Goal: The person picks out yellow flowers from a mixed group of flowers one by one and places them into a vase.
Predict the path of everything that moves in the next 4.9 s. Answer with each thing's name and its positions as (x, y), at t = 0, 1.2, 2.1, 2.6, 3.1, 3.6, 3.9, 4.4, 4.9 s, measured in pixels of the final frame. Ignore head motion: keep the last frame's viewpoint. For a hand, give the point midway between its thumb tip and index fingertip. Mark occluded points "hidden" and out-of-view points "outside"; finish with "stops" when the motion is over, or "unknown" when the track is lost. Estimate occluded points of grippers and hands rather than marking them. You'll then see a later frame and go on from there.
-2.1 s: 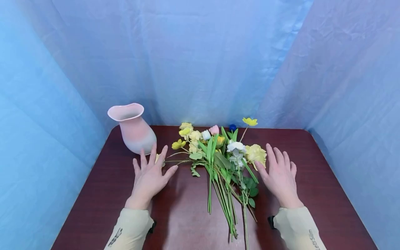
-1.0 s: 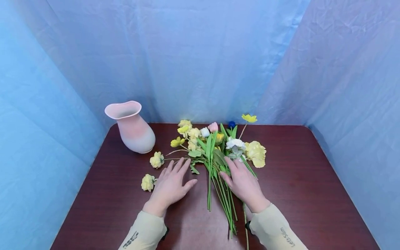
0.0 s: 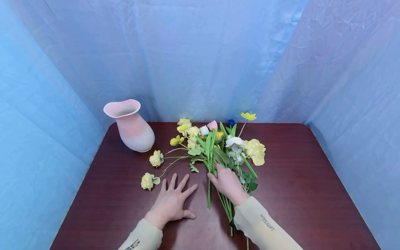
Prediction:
pink tulip: (210, 149) (210, 152) (253, 128) (285, 145) (285, 160) (281, 162) stops
right hand: (213, 171) (211, 175) (247, 157) (277, 167) (280, 181) (280, 182) (280, 169) (253, 155) (223, 161)

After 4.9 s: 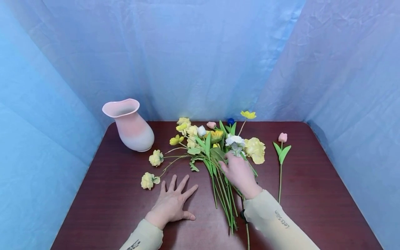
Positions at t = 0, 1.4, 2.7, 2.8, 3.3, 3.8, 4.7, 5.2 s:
white tulip: (207, 153) (214, 146) (270, 137) (274, 140) (282, 155) (284, 160) (287, 163) (287, 162)
right hand: (223, 160) (220, 169) (266, 158) (269, 160) (277, 172) (279, 179) (281, 183) (284, 175)

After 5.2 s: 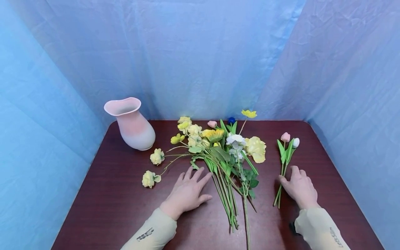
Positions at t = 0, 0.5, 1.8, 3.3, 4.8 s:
pale yellow rose spray: (189, 147) (189, 147) (189, 147) (195, 144) (205, 122)
left hand: (213, 184) (223, 184) (230, 182) (207, 168) (214, 153)
right hand: (285, 174) (268, 172) (264, 179) unknown

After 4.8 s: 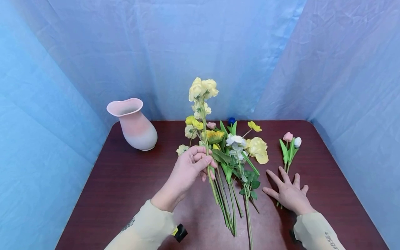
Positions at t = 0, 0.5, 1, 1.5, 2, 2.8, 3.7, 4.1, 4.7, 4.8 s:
pale yellow rose spray: (202, 123) (203, 125) (201, 121) (204, 114) (194, 116) (191, 101) (218, 98) (247, 115) (236, 107) (232, 104)
left hand: (212, 155) (217, 157) (220, 157) (222, 156) (217, 153) (214, 136) (213, 150) (197, 149) (155, 117) (150, 112)

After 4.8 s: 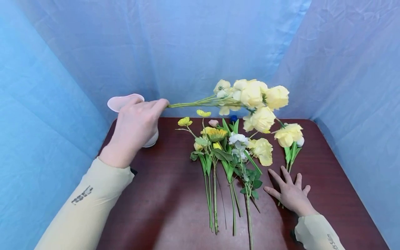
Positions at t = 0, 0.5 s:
pale yellow rose spray: (236, 103) (203, 83)
left hand: (152, 110) (147, 92)

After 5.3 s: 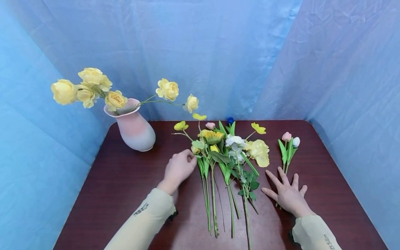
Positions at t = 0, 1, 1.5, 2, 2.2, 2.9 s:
bright yellow poppy spray: (204, 151) (203, 153) (205, 152) (208, 148) (209, 143) (212, 125)
left hand: (196, 158) (217, 176) (211, 178) (209, 173) (209, 169) (203, 151)

